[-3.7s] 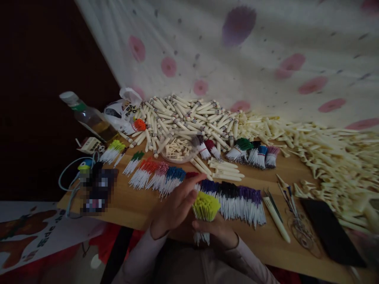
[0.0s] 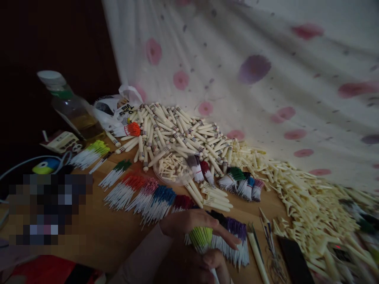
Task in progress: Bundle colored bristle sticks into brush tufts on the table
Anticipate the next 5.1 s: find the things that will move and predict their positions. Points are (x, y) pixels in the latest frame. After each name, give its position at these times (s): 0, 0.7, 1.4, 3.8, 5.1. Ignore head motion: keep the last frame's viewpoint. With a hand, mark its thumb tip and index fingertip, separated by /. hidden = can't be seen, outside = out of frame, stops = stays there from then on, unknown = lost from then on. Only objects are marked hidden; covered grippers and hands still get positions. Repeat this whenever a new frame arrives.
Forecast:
large bundle of yellow-tipped sticks: (203, 242) (203, 231) (206, 262) (145, 135) (145, 138)
left hand: (220, 224)/(240, 261) (216, 217)/(222, 226) (215, 220)/(214, 238) (143, 131)/(140, 127) (168, 251)/(176, 238)
right hand: (192, 249)/(186, 266) (206, 240)/(203, 246) (208, 242)/(203, 254) (196, 233)/(191, 252) (215, 245)/(201, 234)

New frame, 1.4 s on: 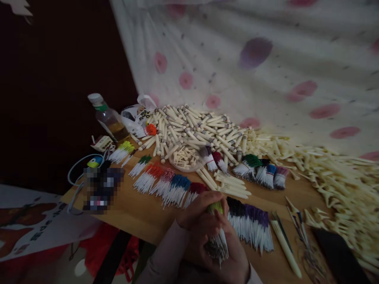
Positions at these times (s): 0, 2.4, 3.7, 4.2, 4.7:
large bundle of yellow-tipped sticks: (217, 229) (160, 133) stops
left hand: (223, 193)/(223, 209) (158, 129)/(155, 126) (182, 216)/(189, 208) (171, 211)/(169, 220) (148, 185)/(147, 180)
right hand: (217, 210)/(215, 223) (207, 206)/(205, 223) (225, 216)/(213, 210) (219, 167)/(220, 162) (215, 165)/(218, 160)

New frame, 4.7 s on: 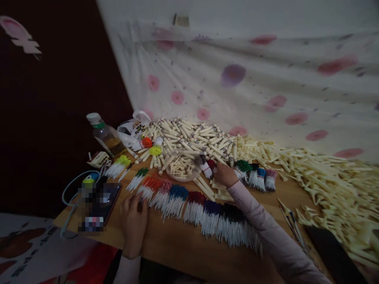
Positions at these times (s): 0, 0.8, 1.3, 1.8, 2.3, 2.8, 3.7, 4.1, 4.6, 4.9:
bundle of green-tipped sticks: (241, 170) (241, 170) (239, 168) (275, 167) (250, 174) (228, 165) stops
large bundle of dark brown-tipped sticks: (204, 166) (204, 166) (204, 166) (204, 166) (204, 166) (205, 164) (209, 168) (211, 169) (219, 182) (211, 191)
left hand: (146, 198)/(145, 193) (143, 178)/(142, 173) (141, 178)/(141, 172) (139, 178)/(139, 172) (139, 178)/(139, 172) (139, 179)/(139, 173) (138, 178)/(139, 172) (145, 175)/(145, 173) (204, 188)/(202, 185) (209, 194)/(201, 187)
right hand: (210, 172)/(212, 168) (271, 178)/(271, 180) (234, 166)/(246, 164) (278, 163)/(268, 163) (239, 174)/(244, 171) (205, 167)/(207, 162) (203, 168)/(205, 163) (206, 163)/(208, 163) (224, 169)/(210, 171) (210, 191)/(203, 182)

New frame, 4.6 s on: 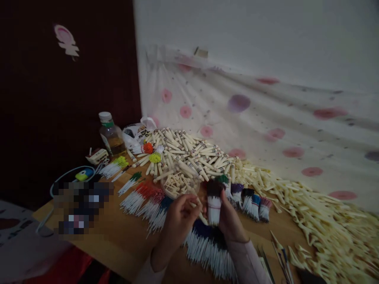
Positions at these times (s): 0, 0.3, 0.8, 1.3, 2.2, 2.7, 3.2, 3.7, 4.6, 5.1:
large bundle of dark brown-tipped sticks: (214, 201) (204, 209) (202, 214) (204, 216) (198, 220) (190, 223) (183, 227) (182, 227) (186, 229) (180, 230)
small bunch of dark brown-tipped sticks: hidden hidden hidden hidden (177, 221) (142, 214) (125, 154) (126, 161) (118, 171) (123, 170)
left hand: (198, 204)/(196, 201) (202, 212)/(194, 203) (200, 216)/(188, 198) (199, 217)/(194, 206) (187, 220)/(182, 219) (134, 195)/(134, 217) (137, 150)/(133, 153) (134, 160)/(131, 158) (130, 161)/(131, 162) (122, 169)/(123, 167)
right hand: (220, 188)/(206, 188) (204, 208)/(197, 198) (200, 211)/(196, 204) (198, 211)/(198, 206) (188, 212)/(189, 211) unknown

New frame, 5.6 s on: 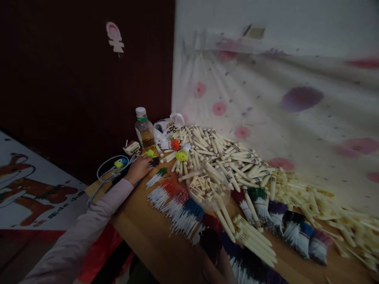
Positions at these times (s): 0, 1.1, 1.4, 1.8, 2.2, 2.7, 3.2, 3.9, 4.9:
large bundle of dark brown-tipped sticks: (210, 244) (213, 249) (257, 235) (248, 238) (238, 250) (237, 259) (239, 272) (226, 258) (224, 261)
left hand: (153, 167)/(154, 163) (161, 174)/(159, 171) (159, 185)/(155, 180) (242, 270)/(237, 234) (234, 278)/(232, 247) (230, 283)/(220, 267) outside outside outside

